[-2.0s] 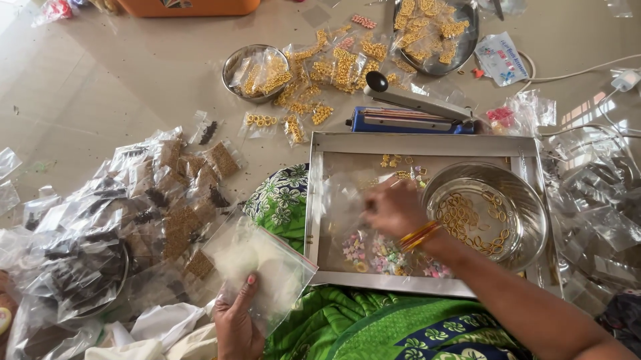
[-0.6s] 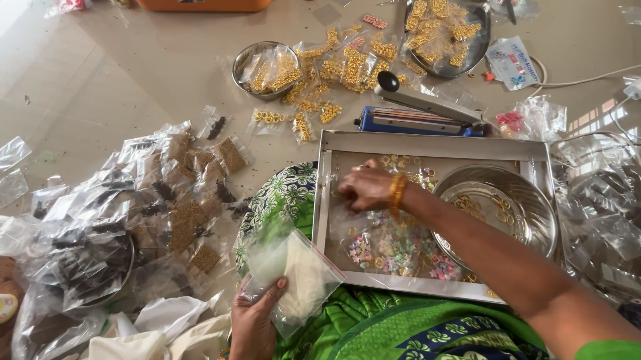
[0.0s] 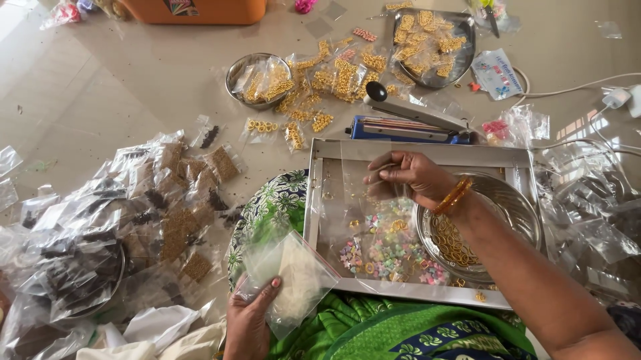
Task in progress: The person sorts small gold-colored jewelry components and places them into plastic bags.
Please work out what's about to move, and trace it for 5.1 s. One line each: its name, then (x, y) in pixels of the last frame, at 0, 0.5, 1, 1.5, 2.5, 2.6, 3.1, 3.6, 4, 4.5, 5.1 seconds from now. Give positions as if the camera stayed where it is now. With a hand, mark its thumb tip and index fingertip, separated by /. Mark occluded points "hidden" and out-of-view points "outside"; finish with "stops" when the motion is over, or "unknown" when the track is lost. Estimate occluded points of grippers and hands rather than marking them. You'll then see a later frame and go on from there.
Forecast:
clear zip bag with red strip: (295, 282) (301, 270) (361, 259) (418, 259) (414, 275) (414, 276) (413, 275) (248, 237) (232, 247) (236, 254) (241, 254)
stack of small clear plastic pouches: (280, 268) (283, 261) (342, 231) (401, 229) (400, 248) (402, 249) (402, 262) (238, 228) (222, 240) (225, 247) (228, 247)
left hand: (276, 282)/(267, 264) (277, 273)/(268, 253) (339, 256)/(329, 230) (400, 252)/(392, 226) (397, 261)/(391, 238) (396, 262)/(391, 238) (391, 258)/(388, 234) (245, 244)/(240, 223) (225, 256)/(223, 241) (227, 265)/(226, 254) (230, 264)/(227, 253)
right hand: (383, 174)/(373, 169) (388, 181)/(380, 174) (472, 208)/(467, 204) (458, 198)/(453, 191) (434, 203)/(428, 201) (458, 182)/(449, 182) (442, 227)/(439, 218) (452, 204)/(452, 199) (347, 228)/(342, 184) (352, 206)/(353, 189) (324, 239)/(335, 208)

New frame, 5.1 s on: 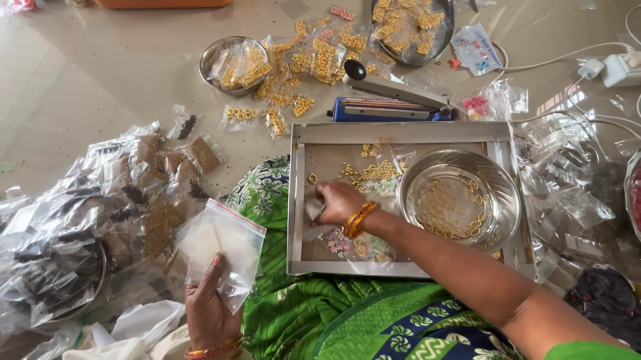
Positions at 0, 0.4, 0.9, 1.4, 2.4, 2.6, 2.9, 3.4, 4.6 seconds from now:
clear zip bag with red strip: (226, 250) (236, 249) (298, 230) (321, 223) (266, 236) (280, 242) (305, 248) (239, 244) (247, 245)
stack of small clear plastic pouches: (212, 243) (218, 242) (276, 224) (302, 214) (243, 234) (262, 235) (295, 238) (219, 237) (227, 240)
small packet of pastel star beads: (338, 242) (338, 242) (338, 242) (338, 242) (338, 242) (338, 242) (336, 240) (333, 236) (311, 183)
left hand: (215, 261)/(212, 249) (222, 258)/(218, 248) (271, 238)/(256, 221) (299, 229)/(287, 213) (237, 244)/(223, 233) (256, 244)/(243, 232) (282, 238)/(278, 222) (216, 255)/(196, 241) (221, 258)/(204, 246)
right hand: (313, 229)/(322, 197) (320, 219)/(313, 188) (384, 165)/(379, 156) (389, 166)/(387, 152) (351, 208)/(336, 196) (344, 179)/(338, 175) (304, 228)/(305, 217) (332, 224)/(336, 220) (381, 233)/(367, 224)

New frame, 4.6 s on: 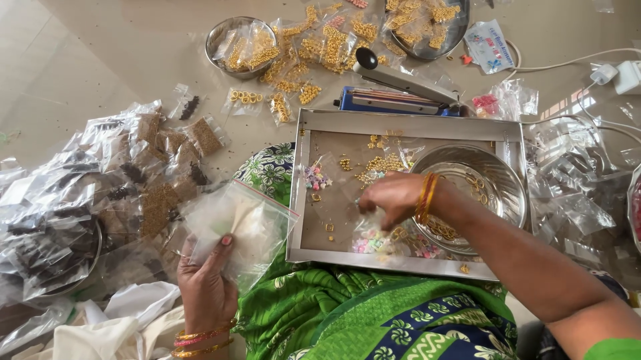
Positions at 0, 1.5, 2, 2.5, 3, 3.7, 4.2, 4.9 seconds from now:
clear zip bag with red strip: (250, 228) (272, 231) (282, 226) (289, 225) (303, 218) (363, 225) (398, 263) (417, 259)
stack of small clear plastic pouches: (230, 222) (255, 224) (263, 218) (274, 217) (288, 207) (357, 211) (398, 251) (416, 246)
steel bowl of gold rings: (467, 198) (467, 198) (467, 198) (467, 198) (447, 198) (438, 152) stops
large clear bag of pastel beads: (381, 232) (384, 205) stops
left hand: (224, 240)/(207, 227) (248, 237)/(235, 222) (268, 241)/(258, 224) (266, 231)/(253, 216) (283, 219)/(270, 206) (364, 226)/(353, 204) (395, 271)/(389, 244) (424, 261)/(418, 236)
right hand: (385, 224)/(371, 215) (382, 151)/(379, 138) (451, 164)/(454, 147) (417, 162)/(410, 140) (491, 183)/(503, 164) (482, 164)/(495, 145) (472, 224)/(457, 201) (523, 200)/(471, 182)

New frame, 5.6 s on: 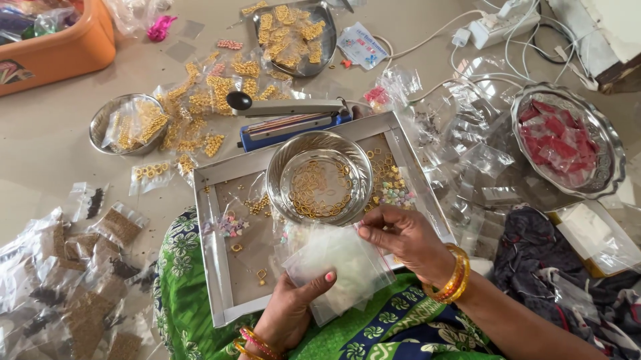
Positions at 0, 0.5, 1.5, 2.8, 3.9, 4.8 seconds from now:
clear zip bag with red strip: (343, 270) (359, 265) (416, 168) (404, 220) stops
stack of small clear plastic pouches: (330, 265) (337, 269) (348, 273) (354, 278) (350, 245) (355, 276)
left hand: (331, 275)/(330, 253) (328, 278)/(334, 254) (329, 281)/(336, 257) (354, 299)/(355, 259) (342, 257)/(339, 233) (354, 291)/(351, 260)
right hand: (362, 237)/(362, 230) (375, 232)/(368, 227) (464, 150)/(455, 143) (424, 189)/(423, 173) (366, 247)/(352, 212) (372, 280)/(357, 245)

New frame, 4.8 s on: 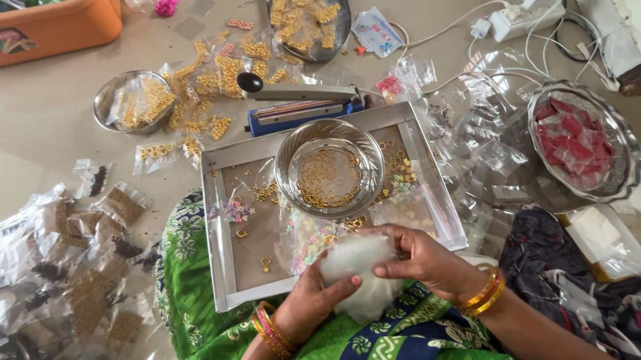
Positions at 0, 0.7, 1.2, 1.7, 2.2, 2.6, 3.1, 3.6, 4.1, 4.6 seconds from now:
clear zip bag with red strip: (413, 212) (413, 212) (413, 212) (422, 222) (426, 217) (415, 222) (413, 241) (409, 255) (395, 250) (395, 244)
stack of small clear plastic pouches: (361, 267) (369, 287) (440, 251) (506, 218) (491, 210) (437, 230) (419, 290) (412, 322) (412, 312) (440, 258)
left hand: (359, 282)/(356, 250) (352, 280)/(346, 265) (450, 249)/(437, 220) (429, 199)/(416, 178) (422, 202)/(421, 187) (413, 218)/(411, 203) (401, 254)/(371, 250) (410, 287)/(386, 288) (366, 252)/(348, 254) (399, 260)/(395, 252)
right hand: (378, 272)/(363, 236) (407, 277)/(386, 270) (441, 261)/(431, 248) (512, 223)/(500, 216) (497, 222)/(485, 210) (449, 248)/(440, 229) (459, 287)/(430, 280) (454, 316)/(425, 312) (454, 305)/(425, 303) (453, 270)/(427, 246)

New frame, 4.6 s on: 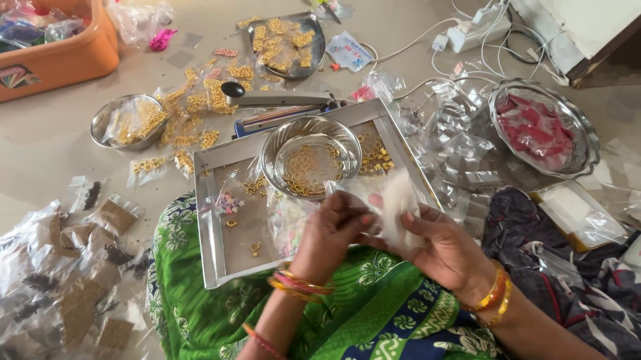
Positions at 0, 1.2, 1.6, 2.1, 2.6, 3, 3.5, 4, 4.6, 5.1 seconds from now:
clear zip bag with red strip: (361, 203) (379, 212) (384, 211) (380, 213) (376, 209) (379, 213) (378, 206) (365, 211) (357, 213) (366, 196)
stack of small clear plastic pouches: (399, 210) (396, 246) (398, 238) (402, 242) (405, 231) (403, 231) (396, 216) (384, 223) (369, 217) (378, 203)
left hand: (365, 217)/(362, 212) (380, 226)/(362, 228) (371, 217)/(364, 214) (378, 224)/(375, 222) (398, 239)/(391, 233) (391, 230)/(384, 227) (388, 229)/(380, 226) (382, 229)/(376, 226) (385, 231)/(377, 227) (381, 226)/(375, 218)
right hand: (409, 216)/(389, 203) (429, 244)/(403, 238) (407, 249)/(396, 234) (405, 245)/(398, 240) (407, 232)/(401, 223) (419, 228)/(398, 220) (416, 221)/(406, 215) (402, 228)/(386, 215) (391, 233)/(380, 211) (388, 223)/(387, 209)

